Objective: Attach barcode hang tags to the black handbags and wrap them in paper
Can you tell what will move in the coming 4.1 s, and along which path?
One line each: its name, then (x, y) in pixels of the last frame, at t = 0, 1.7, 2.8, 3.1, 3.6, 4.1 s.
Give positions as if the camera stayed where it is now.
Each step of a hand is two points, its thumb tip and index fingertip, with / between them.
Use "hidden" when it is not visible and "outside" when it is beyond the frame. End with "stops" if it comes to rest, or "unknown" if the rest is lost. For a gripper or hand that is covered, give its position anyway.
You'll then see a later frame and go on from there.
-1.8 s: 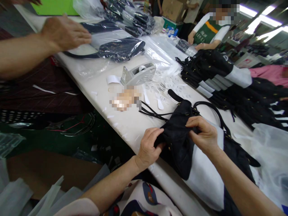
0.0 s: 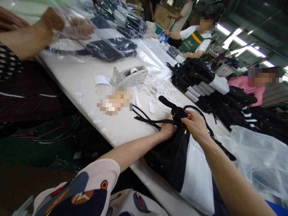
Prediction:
black handbag with white paper band: (194, 157) (193, 157) (197, 154) (198, 157) (199, 158) (200, 159)
left hand: (176, 123)/(174, 118) (170, 120)/(170, 120) (159, 121)/(159, 123) (157, 151)/(160, 143) (149, 140)/(148, 140) (149, 159)/(153, 156)
right hand: (184, 119)/(183, 112) (173, 116)/(171, 115) (157, 132)/(159, 122) (156, 133)/(158, 122) (152, 137)/(153, 128) (156, 135)/(156, 126)

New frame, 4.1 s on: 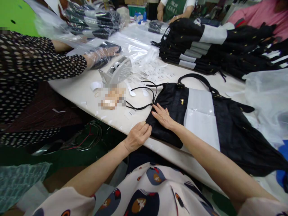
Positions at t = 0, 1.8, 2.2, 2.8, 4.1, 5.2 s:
black handbag with white paper band: (200, 119) (219, 121) (231, 129) (220, 119) (217, 117) (216, 116)
right hand: (152, 112)/(152, 106) (272, 173)/outside (265, 163)/(271, 165) (264, 166)/(267, 165) (256, 138)/(245, 126) (263, 143)/(245, 138)

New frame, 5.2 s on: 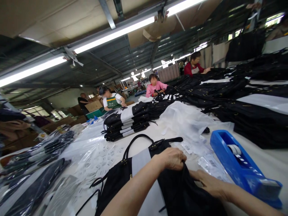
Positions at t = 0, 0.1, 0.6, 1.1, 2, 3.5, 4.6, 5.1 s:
black handbag with white paper band: (148, 187) (149, 187) (147, 177) (145, 171) (141, 175) (148, 199) (142, 200) (143, 201)
left hand: (183, 166)/(183, 166) (181, 164)/(182, 165) (183, 165)/(184, 166) (189, 171)/(189, 171) (185, 167)/(185, 167) (190, 177)/(190, 178) (196, 178)/(194, 173) (192, 179)/(193, 177)
right hand: (187, 187)/(182, 186) (191, 189)/(190, 194) (200, 195)/(213, 199) (197, 195)/(202, 201) (202, 199)/(202, 208) (202, 187)/(199, 200) (218, 203)/(206, 197) outside

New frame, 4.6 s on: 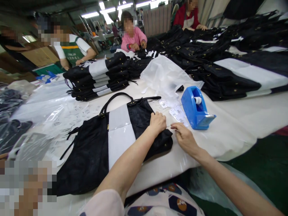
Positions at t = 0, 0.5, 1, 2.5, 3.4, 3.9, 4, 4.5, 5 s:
black handbag with white paper band: (121, 139) (124, 138) (124, 140) (125, 140) (130, 139) (130, 139) (130, 139) (130, 139) (127, 133)
left hand: (165, 121)/(163, 119) (161, 122)/(163, 121) (165, 122)/(163, 119) (146, 167)/(142, 145) unknown
right hand: (176, 131)/(169, 130) (165, 152)/(160, 142) (165, 152)/(160, 142) (139, 134)/(138, 123) (145, 137)/(143, 129) (109, 130)/(106, 125) (100, 129)/(95, 125) (96, 117)/(98, 107) (101, 103)/(100, 99)

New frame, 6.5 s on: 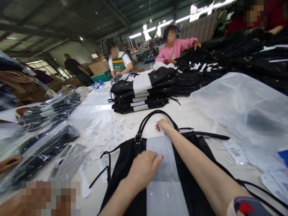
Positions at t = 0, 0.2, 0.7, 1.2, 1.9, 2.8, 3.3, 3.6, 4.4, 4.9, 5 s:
black handbag with white paper band: (163, 179) (161, 175) (161, 171) (162, 175) (160, 183) (160, 182) (159, 180) (160, 179) (161, 173) (162, 180) (161, 182)
white plastic tie strip: (160, 127) (159, 125) (159, 124) (157, 113) (158, 104) (157, 107) (155, 107) (154, 107) (155, 91) (156, 100) (167, 109)
left hand: (160, 157)/(158, 154) (149, 119)/(147, 116) (152, 111)/(153, 109) (154, 102)/(155, 110) (154, 102)/(154, 100) (152, 103)/(157, 101) (151, 104)/(153, 102) (152, 104)/(151, 103) (157, 104)/(157, 104) (153, 114)/(159, 104) (151, 117)/(157, 106)
right hand: (155, 121)/(154, 124) (157, 122)/(155, 124) (158, 121)/(157, 121) (154, 110)/(154, 111) (158, 107)/(156, 103) (154, 104)/(155, 105) (156, 101)/(155, 101) (152, 103)/(153, 103) (154, 80)/(154, 82) (156, 97)/(153, 97) (157, 105)/(155, 104)

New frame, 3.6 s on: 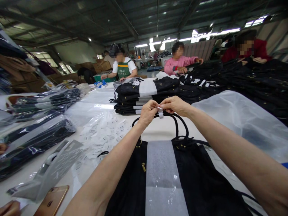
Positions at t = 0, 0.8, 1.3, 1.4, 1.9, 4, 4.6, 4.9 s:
black handbag with white paper band: (164, 181) (163, 177) (164, 185) (163, 186) (170, 200) (153, 180) (160, 176) (173, 191)
white plastic tie strip: (160, 112) (162, 96) (161, 105) (170, 115) stops
left hand: (159, 108)/(158, 107) (164, 109)/(164, 109) (156, 118)/(163, 110) (154, 122)/(161, 111) outside outside outside/(147, 210) outside
right hand: (160, 107)/(161, 107) (164, 86)/(164, 88) (163, 102)/(160, 102) (162, 110)/(161, 109) (157, 150)/(158, 143) (217, 124)/(211, 128) outside outside

